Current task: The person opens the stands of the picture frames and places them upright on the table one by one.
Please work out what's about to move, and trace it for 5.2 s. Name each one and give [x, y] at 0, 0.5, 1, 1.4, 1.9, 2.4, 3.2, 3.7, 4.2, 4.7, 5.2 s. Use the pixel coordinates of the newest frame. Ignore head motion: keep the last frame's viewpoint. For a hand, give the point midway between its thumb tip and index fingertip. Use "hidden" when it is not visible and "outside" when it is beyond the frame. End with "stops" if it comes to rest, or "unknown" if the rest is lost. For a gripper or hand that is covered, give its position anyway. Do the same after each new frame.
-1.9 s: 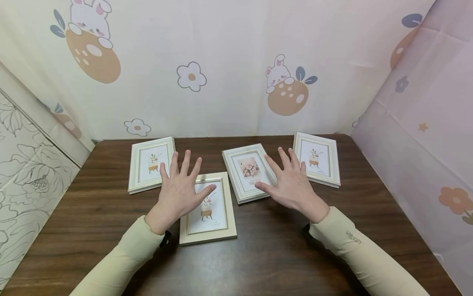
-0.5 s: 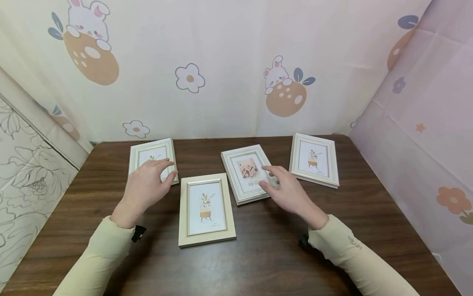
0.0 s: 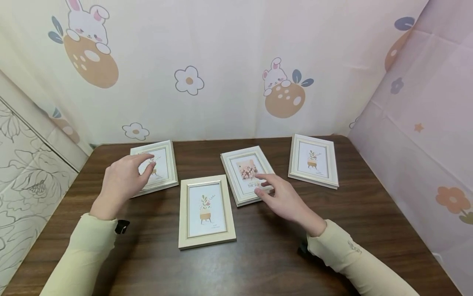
white picture frame with plant print: [152, 169] [152, 169] [152, 169] [152, 169] [152, 169] [152, 169] [151, 167] [150, 164] [149, 162] stops
left hand: [159, 160] [148, 154] [141, 148] [135, 149] [137, 151] [138, 151] [135, 150] [135, 147] [130, 141] [127, 137] [123, 135]
right hand: [262, 183] [258, 190] [253, 197] [251, 203] [252, 207] [253, 206] [260, 201] [266, 196] [271, 191] [282, 180] [291, 174]

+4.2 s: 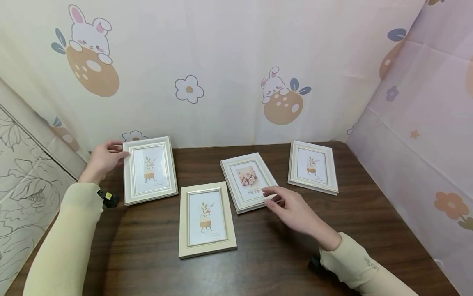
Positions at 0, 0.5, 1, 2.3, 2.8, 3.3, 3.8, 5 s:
white picture frame with plant print: [149, 169] [148, 169] [146, 168] [143, 166] [154, 166] [172, 174] [185, 183] [203, 203]
left hand: [130, 148] [128, 144] [124, 142] [114, 137] [125, 136] [143, 141] [158, 143] [185, 147]
right hand: [271, 197] [282, 186] [291, 180] [294, 176] [280, 188] [270, 200] [263, 208] [240, 200]

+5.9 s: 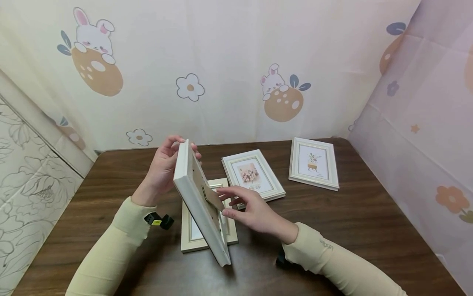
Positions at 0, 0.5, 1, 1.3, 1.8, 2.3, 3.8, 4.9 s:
white picture frame with plant print: [202, 201] [198, 203] [198, 204] [197, 204] [196, 203] [196, 201] [153, 162] [139, 148]
left hand: [190, 145] [190, 146] [192, 147] [192, 149] [191, 148] [187, 147] [117, 133] [107, 130]
right hand: [226, 202] [227, 206] [235, 202] [238, 201] [236, 200] [238, 200] [265, 201] [275, 187]

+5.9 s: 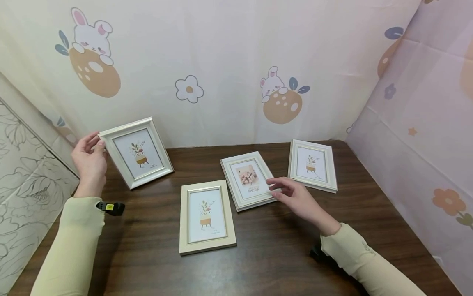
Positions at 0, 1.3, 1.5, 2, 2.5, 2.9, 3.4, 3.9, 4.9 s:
left hand: [104, 135] [151, 150] [166, 159] [189, 179] [197, 188] [198, 190] [198, 188] [197, 183] [198, 176]
right hand: [277, 188] [278, 187] [278, 189] [279, 193] [277, 194] [272, 200] [273, 200] [276, 196] [281, 189]

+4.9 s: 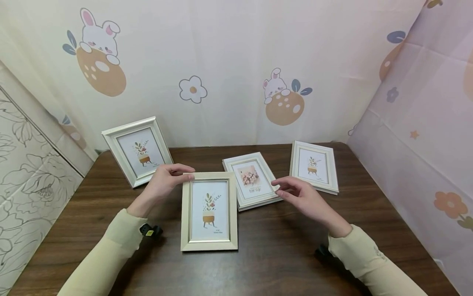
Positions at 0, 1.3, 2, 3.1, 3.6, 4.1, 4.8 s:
cream picture frame with plant print: [209, 210] [207, 207] [211, 197] [210, 198] [212, 202] [211, 210] [208, 212]
left hand: [201, 175] [196, 170] [195, 163] [188, 158] [186, 159] stops
right hand: [283, 189] [285, 187] [281, 192] [268, 198] [256, 199] [241, 202] [224, 210]

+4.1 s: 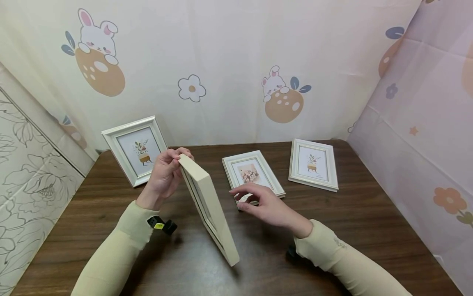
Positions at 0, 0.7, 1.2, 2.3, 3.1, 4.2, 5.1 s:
cream picture frame with plant print: [209, 209] [206, 210] [206, 211] [204, 214] [202, 214] [204, 208] [200, 171]
left hand: [184, 161] [183, 161] [183, 162] [184, 164] [183, 164] [182, 161] [178, 141]
right hand: [240, 201] [223, 208] [219, 213] [224, 210] [228, 204] [232, 204] [255, 200]

